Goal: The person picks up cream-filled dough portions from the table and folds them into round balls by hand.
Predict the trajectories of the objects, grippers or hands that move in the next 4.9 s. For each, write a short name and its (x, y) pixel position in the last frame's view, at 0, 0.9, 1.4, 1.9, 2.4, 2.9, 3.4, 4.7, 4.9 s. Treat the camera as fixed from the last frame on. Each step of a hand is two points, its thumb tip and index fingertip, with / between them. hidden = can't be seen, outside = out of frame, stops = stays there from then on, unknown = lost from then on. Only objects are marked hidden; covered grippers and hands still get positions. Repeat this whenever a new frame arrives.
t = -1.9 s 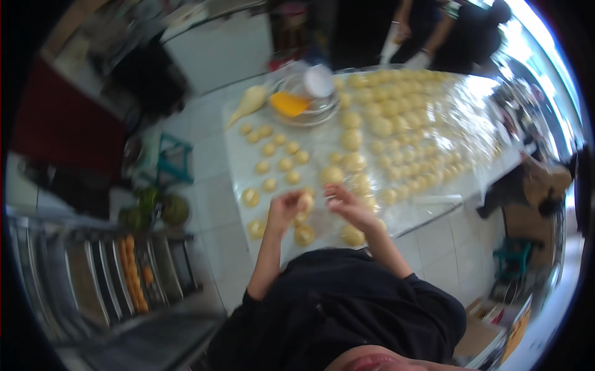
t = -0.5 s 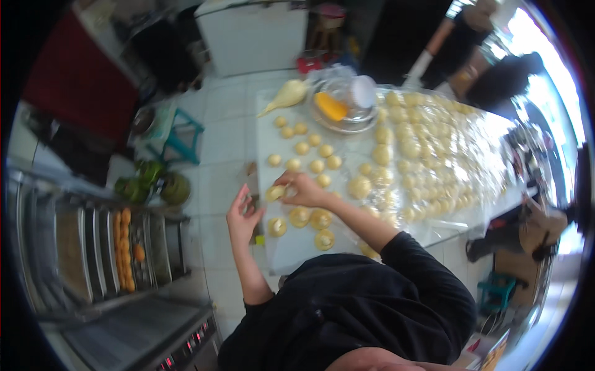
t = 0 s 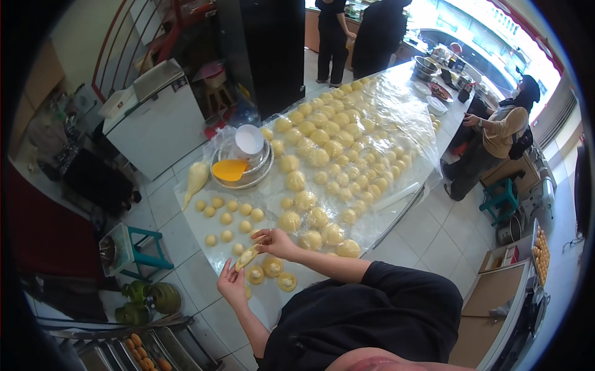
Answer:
cream-filled dough portion: (246, 257) (254, 255) (256, 246) (247, 254) (258, 255) (259, 257) (261, 258) (271, 260) (275, 260)
left hand: (245, 268)/(229, 255) (250, 261)/(246, 257) (259, 259)/(242, 244) (249, 255)/(228, 250) (258, 256)/(244, 247) (263, 257)/(255, 248) (254, 256)/(256, 250) (258, 256)/(263, 250) (262, 254)/(271, 249)
right hand: (259, 251)/(251, 240) (261, 253)/(258, 244) (265, 249)/(257, 240) (261, 253)/(256, 248) (266, 255)/(264, 248) (269, 251)/(266, 244) (271, 255)/(268, 249) (276, 253)/(272, 247) (279, 255)/(275, 250)

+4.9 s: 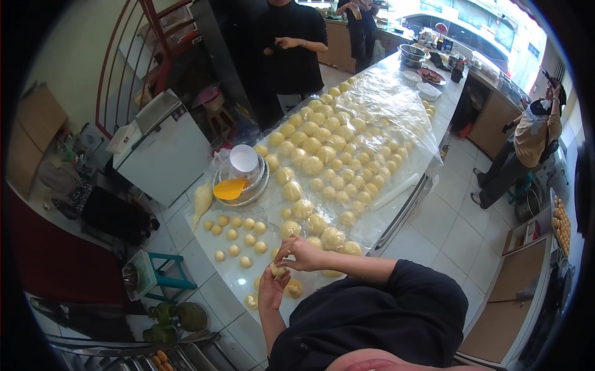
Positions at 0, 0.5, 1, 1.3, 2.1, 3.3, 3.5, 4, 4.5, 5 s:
cream-filled dough portion: (277, 269) (277, 271) (274, 270) (278, 268) (273, 259) (231, 272) stops
cream-filled dough portion: (279, 277) (279, 277) (279, 277) (279, 277) (279, 277) (279, 277) (281, 276) (274, 271) (273, 261) (265, 271)
left hand: (266, 265)/(276, 260) (264, 268)/(277, 261) (272, 271)/(271, 261) (276, 269)/(276, 259) (270, 264)/(266, 256) (236, 269)/(222, 262) (233, 270)/(220, 263) (263, 281)/(251, 268) (275, 271)/(266, 260) (268, 274)/(254, 261)
right hand: (281, 264)/(277, 259) (281, 265)/(277, 260) (283, 265)/(277, 260) (283, 263)/(279, 259) (277, 259)/(272, 255) (286, 268)/(270, 264) (291, 267)/(277, 268) (283, 269)/(274, 267) (281, 257)/(277, 250) (275, 266)/(260, 248)

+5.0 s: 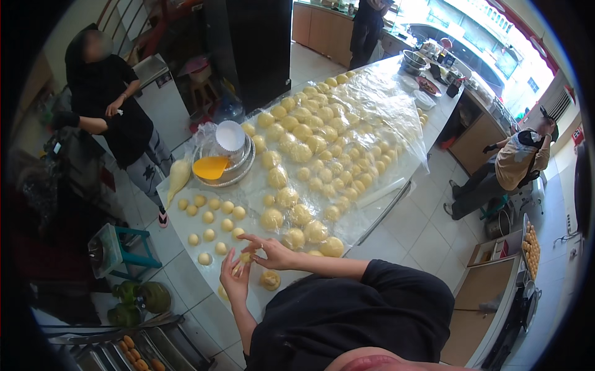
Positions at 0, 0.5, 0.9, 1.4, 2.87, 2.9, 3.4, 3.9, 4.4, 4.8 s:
cream-filled dough portion: (244, 260) (247, 255) (249, 253) (249, 252) (246, 251) (246, 252) (254, 256) (259, 258) (258, 257) (254, 253)
left hand: (246, 263)/(232, 247) (244, 260)/(239, 254) (245, 259)/(239, 251) (249, 257)/(224, 245) (248, 251)/(241, 242) (248, 252)/(239, 243) (252, 253)/(245, 242) (249, 253)/(252, 246) (245, 254)/(253, 245) (250, 256)/(246, 244)
right hand: (254, 255)/(241, 234) (256, 248)/(251, 240) (261, 245)/(254, 240) (255, 245)/(252, 243) (256, 255)/(251, 245) (256, 255)/(250, 245) (260, 252)/(257, 245) stops

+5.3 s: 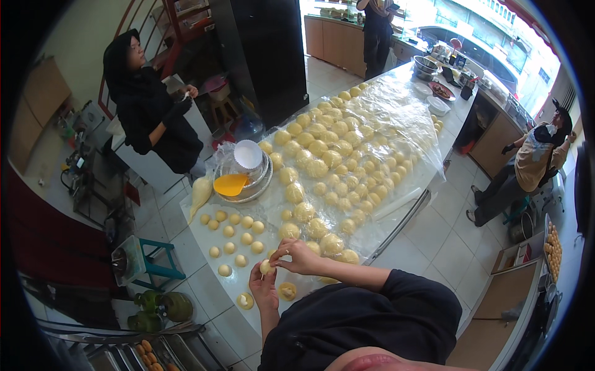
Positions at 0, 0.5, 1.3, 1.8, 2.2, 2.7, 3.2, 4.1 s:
cream-filled dough portion: (287, 291) (287, 291) (287, 291) (287, 291) (287, 291) (289, 291) (279, 278) (275, 271)
left hand: (270, 268)/(262, 259) (267, 266)/(266, 257) (268, 267)/(269, 260) (279, 263)/(274, 258) (276, 270)/(267, 260) (244, 291)/(238, 286) (283, 285)/(276, 272) (279, 277)/(270, 266)
right hand: (277, 264)/(273, 258) (277, 262)/(273, 258) (279, 266)/(279, 263) (300, 250)/(297, 244) (297, 285)/(291, 272) (294, 293)/(286, 283) (293, 275)/(282, 267) (285, 269)/(277, 252)

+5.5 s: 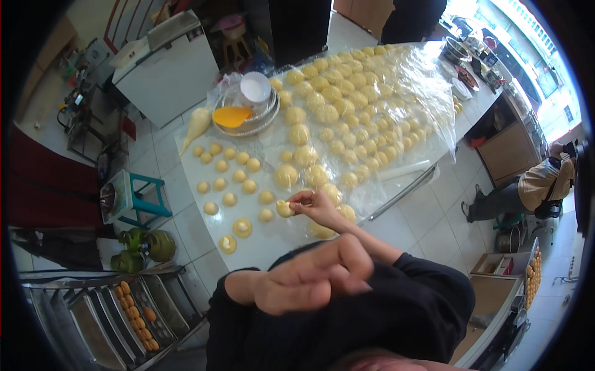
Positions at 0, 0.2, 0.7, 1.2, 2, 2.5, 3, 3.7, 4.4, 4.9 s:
cream-filled dough portion: (285, 208) (292, 210) (290, 212) (286, 211) (280, 217) (280, 220) (277, 224) (281, 225) (282, 224) (278, 218)
left hand: (290, 277)/(356, 275) (227, 321)/(365, 324) (206, 344)/(302, 368) (233, 272)/(307, 248) (276, 220)/(271, 208) (281, 221)/(278, 211) (271, 217)/(268, 215) (279, 221)/(278, 214) (279, 221)/(277, 212) (273, 219)/(272, 210)
right hand: (294, 204)/(291, 201) (300, 206)/(296, 204) (295, 209)/(292, 207) (299, 207)/(295, 204) (291, 214)/(287, 207) (289, 221)/(283, 214) (285, 224)/(281, 217) (288, 221)/(284, 214) (290, 219)/(288, 213) (287, 215)/(284, 208)

